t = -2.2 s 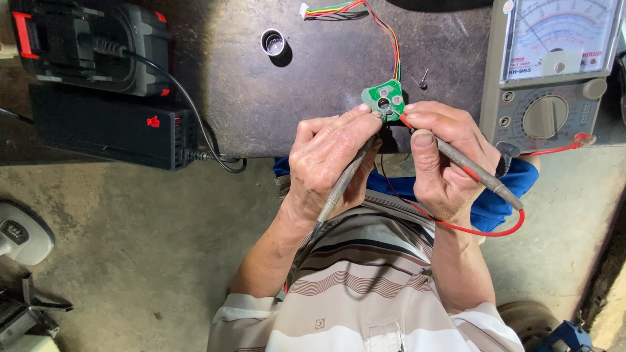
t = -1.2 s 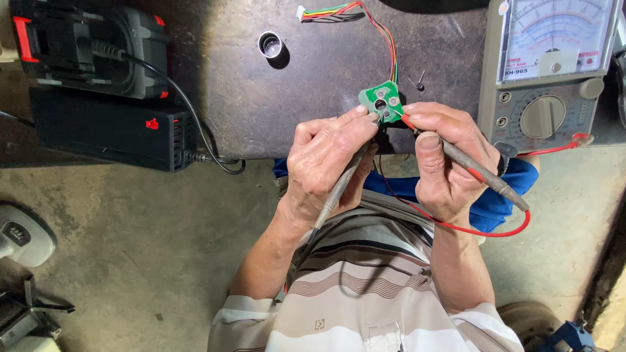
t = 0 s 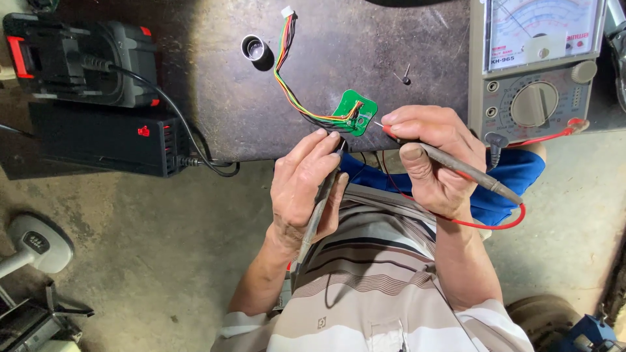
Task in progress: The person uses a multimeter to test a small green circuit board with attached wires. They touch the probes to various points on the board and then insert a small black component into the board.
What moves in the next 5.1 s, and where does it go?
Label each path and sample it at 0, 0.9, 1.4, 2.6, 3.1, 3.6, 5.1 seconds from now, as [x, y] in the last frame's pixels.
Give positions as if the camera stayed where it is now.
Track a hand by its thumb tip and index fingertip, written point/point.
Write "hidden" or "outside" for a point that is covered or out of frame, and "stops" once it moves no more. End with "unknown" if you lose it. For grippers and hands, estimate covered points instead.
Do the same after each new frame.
green circuit board with wires: [354, 112] [354, 112] [354, 112] [354, 112] [354, 112] [354, 112] [335, 126]
red multimeter probe: [452, 163] [437, 157] [436, 156] [437, 155] [436, 156] [435, 156] [388, 166]
black multimeter probe: [322, 200] [331, 193] [331, 191] [334, 189] [334, 189] [334, 189] [313, 190]
left hand: [346, 173]/[341, 156] [354, 157]/[350, 141] [355, 153]/[352, 138] [357, 151]/[356, 135] [358, 150]/[356, 134] [357, 150]/[356, 134] [325, 157]/[325, 150]
right hand: [400, 148]/[393, 131] [378, 132]/[387, 128] [376, 130]/[384, 127] [379, 130]/[385, 128] [378, 129]/[385, 128] [378, 130]/[384, 129] [349, 145]/[368, 137]

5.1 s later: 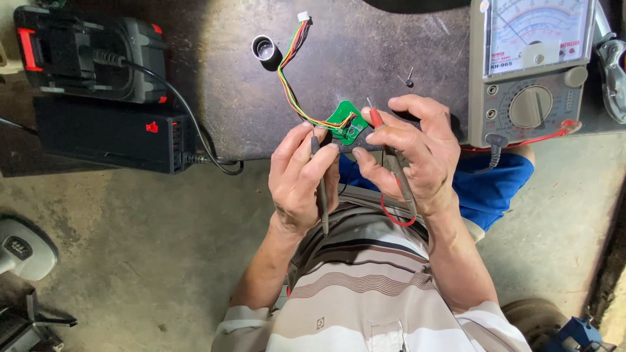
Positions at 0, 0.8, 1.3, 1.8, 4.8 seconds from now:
green circuit board with wires: [345, 122] [354, 199] [371, 226] [371, 227] [351, 185]
red multimeter probe: [393, 162] [418, 221] [432, 234] [430, 235] hidden
black multimeter probe: [321, 186] [309, 234] [308, 241] [313, 242] hidden
left hand: [333, 154]/[333, 146] [341, 206]/[334, 202] [354, 224]/[342, 212] [355, 223]/[345, 210] [347, 194]/[341, 168]
right hand: [355, 143]/[375, 134] [367, 197]/[391, 205] [387, 219]/[401, 217] [386, 221]/[400, 220] unknown

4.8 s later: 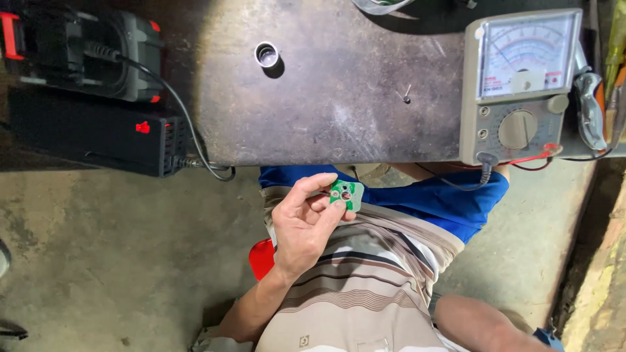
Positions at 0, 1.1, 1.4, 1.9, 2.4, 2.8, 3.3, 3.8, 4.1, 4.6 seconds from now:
green circuit board with wires: [346, 196] [366, 221] [374, 224] [377, 231] [379, 225] [365, 214] [372, 211] [373, 210] [372, 211] [364, 210]
small black component: hidden [376, 203] [375, 210] [376, 221] [374, 220] [371, 224] [374, 222] [372, 221] [371, 221] [365, 220]
left hand: [342, 204]/[337, 178] [358, 219]/[360, 200] [367, 221]/[373, 205] [368, 227]/[374, 212] [372, 225]/[380, 213] [365, 224]/[371, 232] [359, 224]/[355, 199] [364, 221]/[358, 204] [365, 227]/[357, 202] [358, 219]/[346, 201]

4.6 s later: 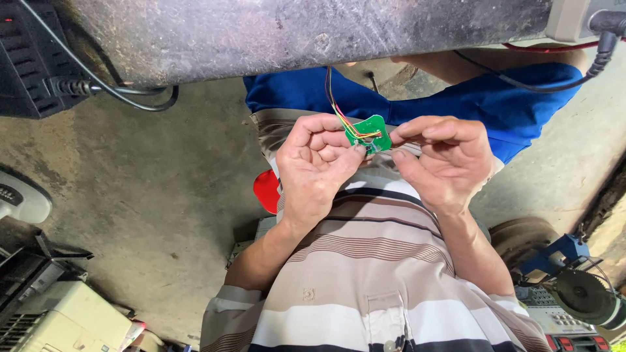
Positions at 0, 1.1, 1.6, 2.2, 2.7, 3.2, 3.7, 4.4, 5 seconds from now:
left hand: [361, 148]/[344, 124] [370, 145]/[360, 124] [366, 144]/[359, 126] [364, 143]/[356, 129] [364, 151]/[353, 139] [367, 151]/[358, 138] [369, 148]/[358, 138] [360, 150]/[361, 135] [371, 152]/[364, 128]
right hand: [393, 149]/[427, 133] [383, 150]/[398, 132] [379, 154]/[388, 145] [375, 153]/[385, 148] [370, 153]/[380, 148] [374, 150]/[381, 151] [377, 146]/[381, 153] [381, 143]/[380, 143] [365, 163]/[371, 139]

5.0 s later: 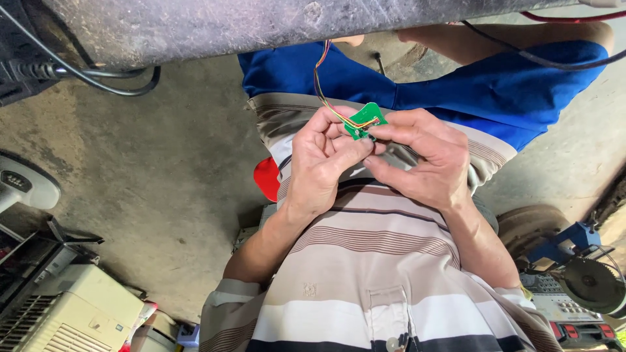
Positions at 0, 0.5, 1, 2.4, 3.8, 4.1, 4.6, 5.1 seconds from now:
green circuit board with wires: [367, 121] [374, 121] [372, 119] [369, 119] [372, 134] [368, 132] [364, 134] [369, 135]
left hand: [371, 140]/[365, 114] [363, 140]/[363, 124] [363, 137]/[366, 119] [356, 137]/[361, 122] [370, 147]/[367, 120] stops
right hand: [365, 152]/[372, 127] [371, 143]/[376, 122] [382, 129]/[374, 125] [380, 129]/[366, 134] [387, 147]/[392, 122] [373, 154]/[375, 137] [371, 153]/[371, 151] [378, 147]/[395, 122]

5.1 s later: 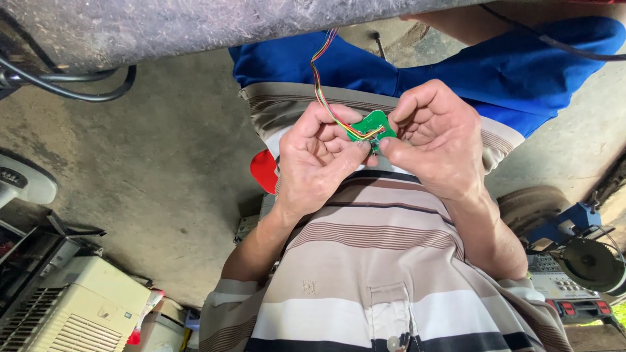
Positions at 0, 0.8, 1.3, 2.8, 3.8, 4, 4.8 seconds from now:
green circuit board with wires: [371, 130] [381, 125] [380, 120] [374, 120] [379, 118] stops
small black component: [375, 145] [383, 147] [379, 137] [377, 137] [379, 133] stops
left hand: [367, 145]/[360, 116] [380, 163]/[364, 132] [377, 147]/[372, 132] [365, 138]/[369, 132] [368, 138]/[359, 119] [372, 139]/[360, 116] [376, 137]/[373, 141]
right hand: [381, 142]/[398, 115] [387, 135]/[411, 111] [387, 135]/[409, 115] [381, 132]/[395, 115] [392, 128]/[410, 108] [394, 126]/[417, 107] [386, 128]/[411, 111]

